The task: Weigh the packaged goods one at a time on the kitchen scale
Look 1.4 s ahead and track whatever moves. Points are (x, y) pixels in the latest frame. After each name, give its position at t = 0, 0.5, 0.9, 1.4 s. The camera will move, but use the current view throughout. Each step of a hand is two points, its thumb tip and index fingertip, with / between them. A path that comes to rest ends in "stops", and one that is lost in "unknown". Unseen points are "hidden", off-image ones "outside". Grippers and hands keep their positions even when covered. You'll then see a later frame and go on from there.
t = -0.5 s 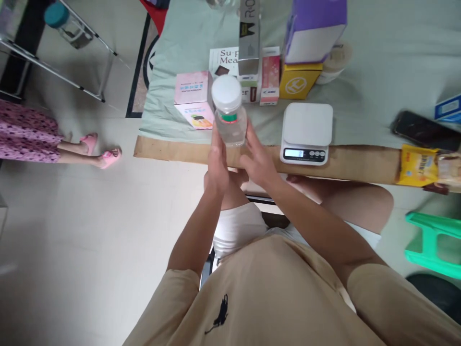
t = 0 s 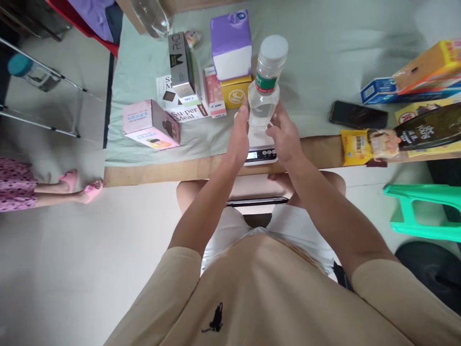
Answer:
left hand: (235, 103)/(257, 99) (221, 133)/(228, 143) (222, 145)/(221, 163) (221, 145)/(222, 163)

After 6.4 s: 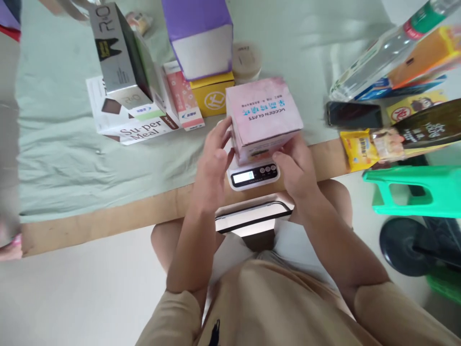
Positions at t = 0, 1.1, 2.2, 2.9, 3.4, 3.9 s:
pink glassware box: (263, 120) (261, 122) (263, 122) (291, 122) (405, 128) (387, 132)
left hand: (221, 149)/(234, 121) (224, 148)/(202, 134) (262, 167)/(246, 120) unknown
right hand: (271, 155)/(269, 135) (319, 168)/(310, 174) (285, 164)/(295, 128) (296, 179)/(307, 137) (387, 174)/(402, 141) (372, 179)/(405, 153)

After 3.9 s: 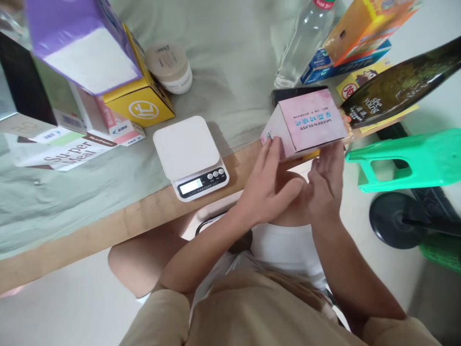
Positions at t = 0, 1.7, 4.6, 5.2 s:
pink glassware box: (304, 125) (279, 146) stops
purple tissue pack: (83, 40) (177, 142) (342, 94) (335, 98)
left hand: (297, 186)/(281, 137) (153, 211)/(142, 159) (404, 249)/(351, 133) (279, 214)/(258, 148)
right hand: (310, 174)/(337, 142) (201, 184)/(199, 138) (427, 179)/(429, 87) unknown

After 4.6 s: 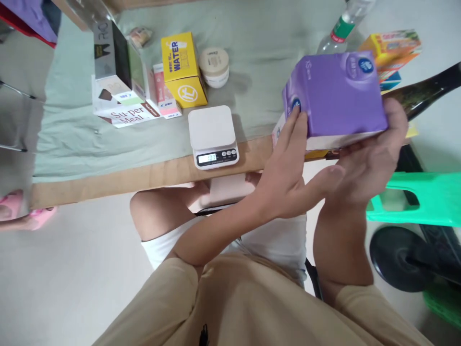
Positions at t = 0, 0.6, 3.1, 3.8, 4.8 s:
yellow WATER box: (183, 69) (183, 69) (195, 105) (204, 108) (204, 108)
left hand: (336, 174)/(319, 106) (269, 164)/(264, 114) (165, 127)/(169, 104) (187, 137)/(171, 143) (176, 126)/(175, 122)
right hand: (368, 148)/(381, 94) (378, 169)/(432, 119) (221, 133)/(213, 111) (268, 138)/(256, 149) (258, 137)/(251, 150)

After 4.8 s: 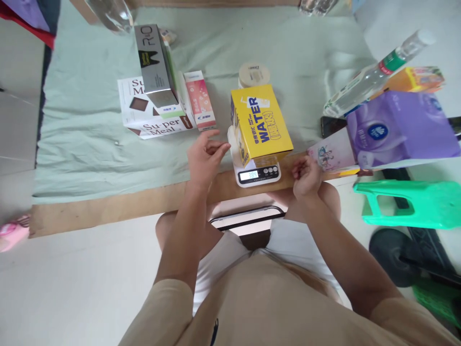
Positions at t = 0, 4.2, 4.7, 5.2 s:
round beige Dove jar: (254, 76) (252, 56) (253, 128) (257, 132)
left hand: (228, 141)/(221, 136) (228, 49)/(240, 47) (231, 122)/(242, 120) (223, 146)/(226, 148)
right hand: (312, 155)/(296, 165) (279, 44)/(263, 47) (278, 113)/(264, 116) unknown

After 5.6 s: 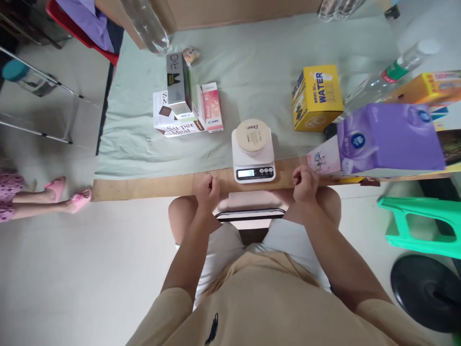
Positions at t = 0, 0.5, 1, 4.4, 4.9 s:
left hand: (216, 177)/(208, 191) (219, 178)/(212, 190) (219, 176)/(215, 189) (154, 106)/(175, 103) unknown
right hand: (299, 169)/(293, 180) (291, 170)/(286, 179) (295, 167)/(289, 177) (234, 124)/(231, 101) (186, 118)/(175, 101)

